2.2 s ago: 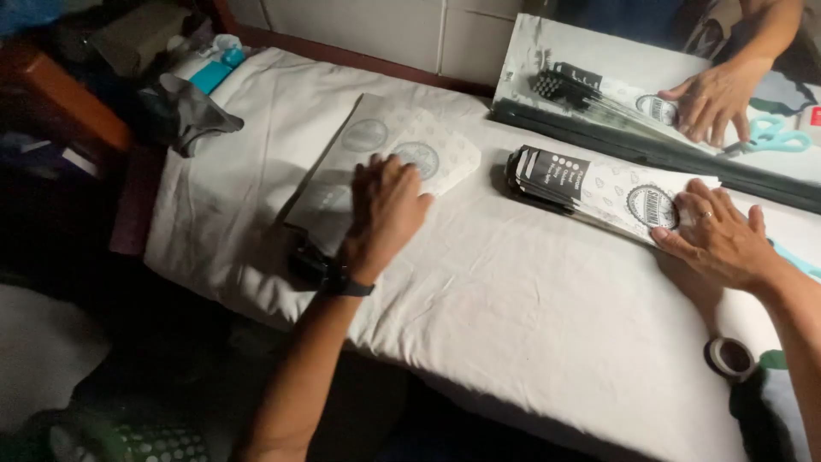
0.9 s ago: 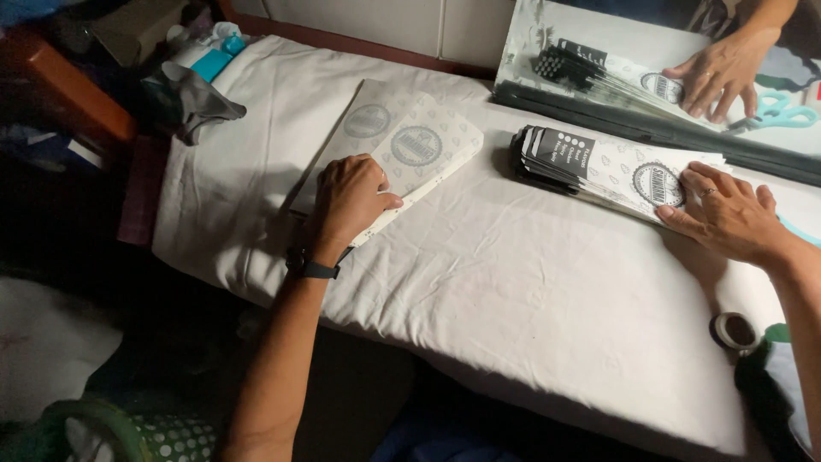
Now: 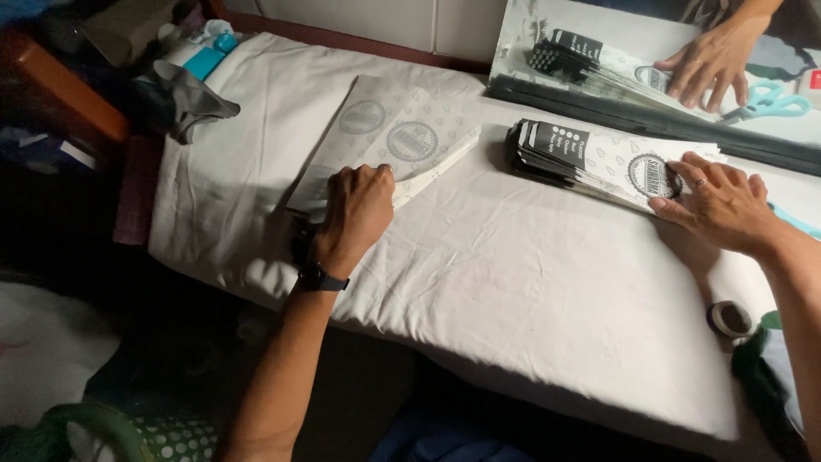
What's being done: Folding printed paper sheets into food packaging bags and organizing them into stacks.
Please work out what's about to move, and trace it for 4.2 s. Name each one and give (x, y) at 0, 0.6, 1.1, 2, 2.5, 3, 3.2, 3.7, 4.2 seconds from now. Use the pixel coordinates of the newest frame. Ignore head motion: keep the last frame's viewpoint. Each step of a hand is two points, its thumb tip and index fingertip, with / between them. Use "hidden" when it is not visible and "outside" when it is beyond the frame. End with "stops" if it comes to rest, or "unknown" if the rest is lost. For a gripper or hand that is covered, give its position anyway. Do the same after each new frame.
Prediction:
printed shawarma wrapper sheet: (378, 144) (378, 146) (381, 147) (376, 152) (373, 153) (372, 154) (376, 150) (356, 143) (361, 144)
left hand: (362, 190)/(377, 200) (390, 217)/(371, 194) (372, 198)/(360, 187) (350, 211)/(344, 213) (326, 213)/(326, 214) (332, 234)/(331, 229) (330, 231)/(320, 235) (318, 222)/(322, 212) (319, 225)/(322, 214)

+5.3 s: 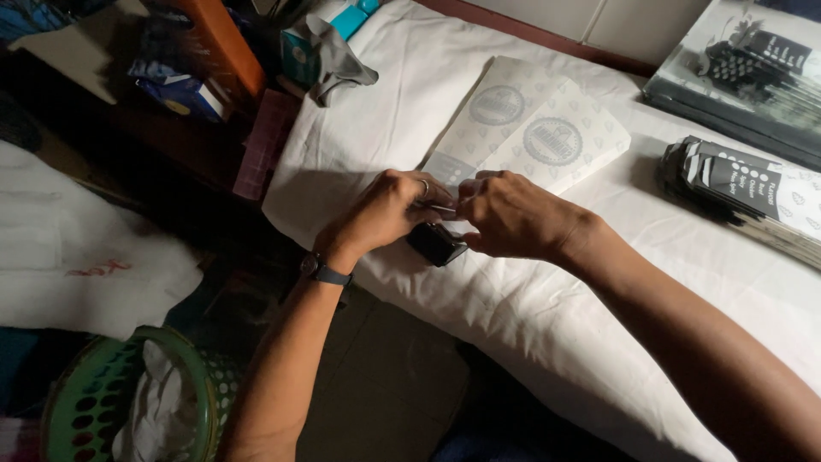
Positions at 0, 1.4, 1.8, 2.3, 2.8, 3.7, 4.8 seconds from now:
printed shawarma wrapper sheet: (511, 141) (508, 145) (510, 141) (510, 142) (569, 153) (759, 378) (745, 367)
left hand: (444, 223)/(452, 209) (450, 228)/(452, 211) (450, 227)/(449, 209) (455, 209)/(446, 205) (459, 177)/(475, 172) (634, 383)/(627, 385) (609, 379)/(602, 372)
right hand: (463, 236)/(479, 224) (463, 239)/(471, 223) (457, 234)/(481, 225) (453, 224)/(474, 218) (623, 170)/(611, 171) (751, 449)/(732, 425) (673, 428)/(661, 407)

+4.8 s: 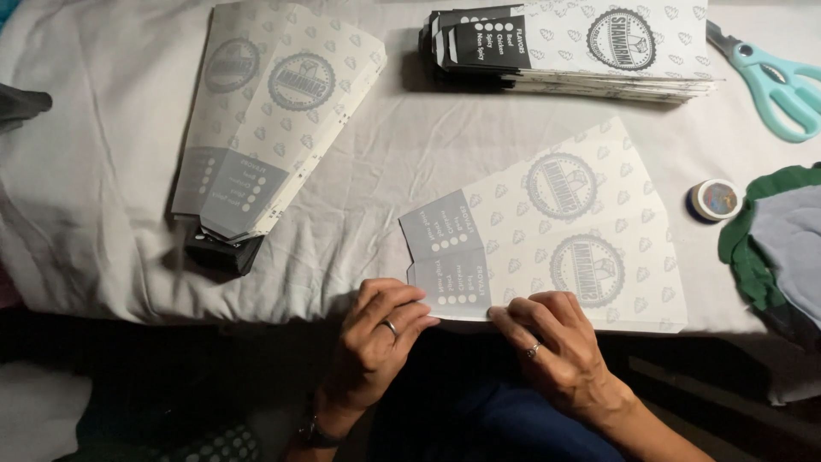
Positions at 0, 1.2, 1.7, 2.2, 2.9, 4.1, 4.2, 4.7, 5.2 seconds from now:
small jar with blue lid: (713, 200) (713, 200) (713, 200) (713, 200) (713, 200) (713, 200) (713, 200) (593, 308) (578, 315)
left hand: (438, 310)/(428, 308) (438, 299)/(421, 308) (464, 330)/(476, 302) (462, 322)/(506, 306) (449, 311)/(572, 308) (450, 307)/(581, 308) (452, 306)/(582, 308) (454, 318)/(578, 306) (459, 317)/(574, 307)
right hand: (512, 323)/(495, 310) (498, 306)/(513, 305) (547, 303)/(550, 305) (559, 310)/(561, 302) (604, 311)/(606, 311) (663, 310)/(664, 301) (688, 295)/(681, 287) (627, 311)/(615, 300) (590, 344)/(599, 322)

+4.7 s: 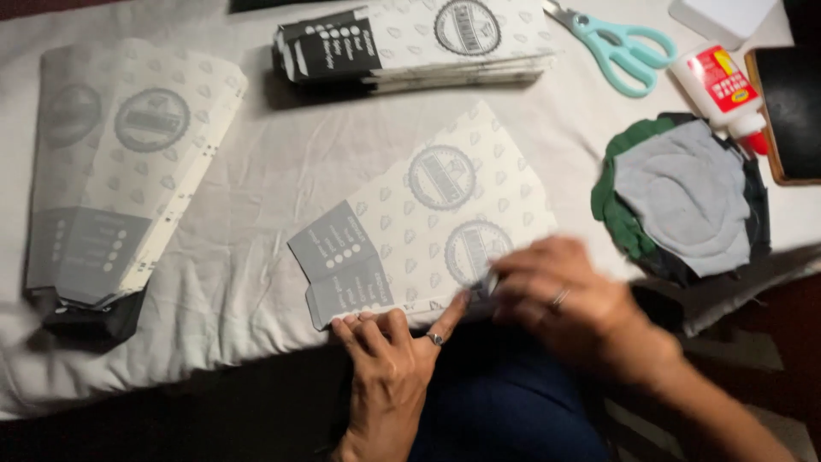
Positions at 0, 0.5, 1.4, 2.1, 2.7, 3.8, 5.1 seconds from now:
printed shawarma wrapper sheet: (430, 231) (433, 228) (437, 230) (431, 229) (437, 234) (434, 230) (439, 268)
small jar with blue lid: (485, 290) (476, 299) (418, 305) hidden hidden (235, 252) (235, 252)
left hand: (365, 329)/(474, 291) (370, 326)/(469, 293) (379, 320)/(404, 307) (438, 337)/(412, 308) (395, 335)/(385, 329) (367, 207)/(343, 190) (409, 303)/(413, 303)
right hand: (515, 286)/(504, 277) (494, 325)/(495, 302) (441, 337)/(434, 303) (459, 314)/(450, 305) (456, 309)/(450, 310) (452, 312)/(444, 310) (490, 305)/(473, 299)

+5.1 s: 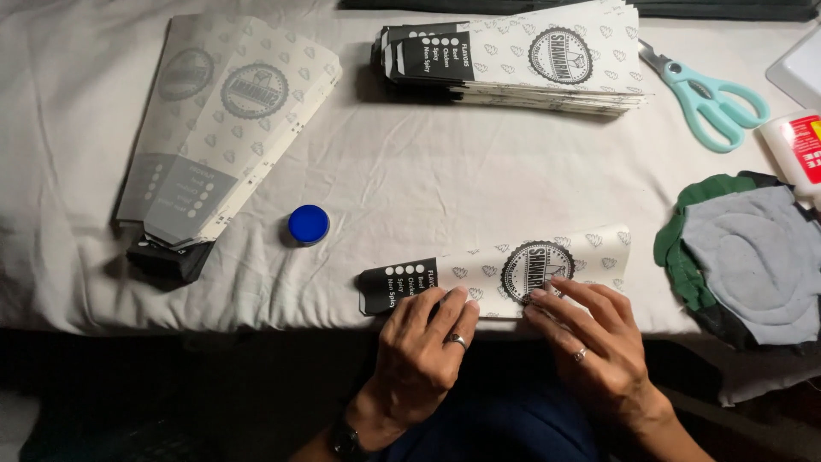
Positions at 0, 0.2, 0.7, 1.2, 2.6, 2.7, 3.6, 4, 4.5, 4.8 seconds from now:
printed shawarma wrapper sheet: (500, 276) (499, 274) (497, 277) (499, 278) (495, 278) (496, 282) (485, 298) (510, 296) (487, 284) (487, 287)
small jar with blue lid: (308, 225) (308, 225) (308, 225) (308, 225) (308, 225) (308, 225) (351, 256) (456, 246) (572, 236) (481, 264)
left hand: (466, 304)/(470, 305) (452, 315)/(458, 307) (434, 302)/(436, 309) (442, 300)/(442, 310) (460, 324)/(471, 303) (457, 326)/(468, 303) (453, 325)/(488, 310) (464, 329)/(493, 306) (442, 318)/(488, 306) (456, 324)/(500, 303)
right hand: (545, 323)/(528, 313) (544, 323)/(529, 310) (558, 328)/(546, 318) (559, 336)/(545, 310) (572, 371)/(551, 319) (561, 382)/(549, 318) (339, 291)/(334, 266) (387, 296)/(364, 281) (577, 258)/(546, 232) (490, 270)/(460, 258)

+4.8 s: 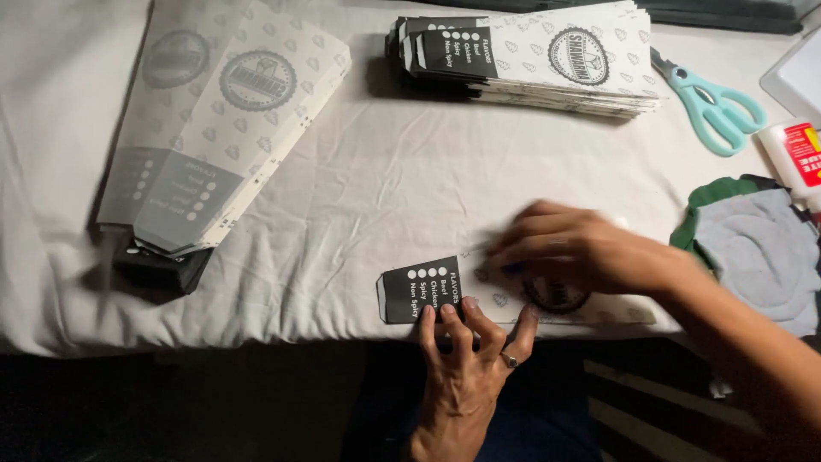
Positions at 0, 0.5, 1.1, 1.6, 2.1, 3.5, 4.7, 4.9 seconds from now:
printed shawarma wrapper sheet: (513, 290) (518, 278) (517, 283) (518, 277) (517, 264) (519, 158) (520, 161) hidden
small jar with blue lid: (513, 267) (616, 231) (490, 253) (624, 319) (700, 277) (803, 309) stops
small bunch of folded printed wrappers: hidden hidden hidden hidden hidden (712, 363) (537, 302) (575, 302)
left hand: (480, 328)/(531, 306) (473, 326)/(532, 304) (485, 330)/(537, 296) (470, 330)/(535, 303) (480, 299)/(474, 288) (480, 140)/(470, 147) (511, 258)/(497, 251) (493, 134)/(477, 131)
right hand: (525, 273)/(492, 261) (613, 253)/(586, 232) (492, 267)/(467, 257) (623, 331)/(599, 314) (687, 284)/(686, 264) outside/(788, 383) (572, 301)/(591, 311) (644, 421)/(631, 401)

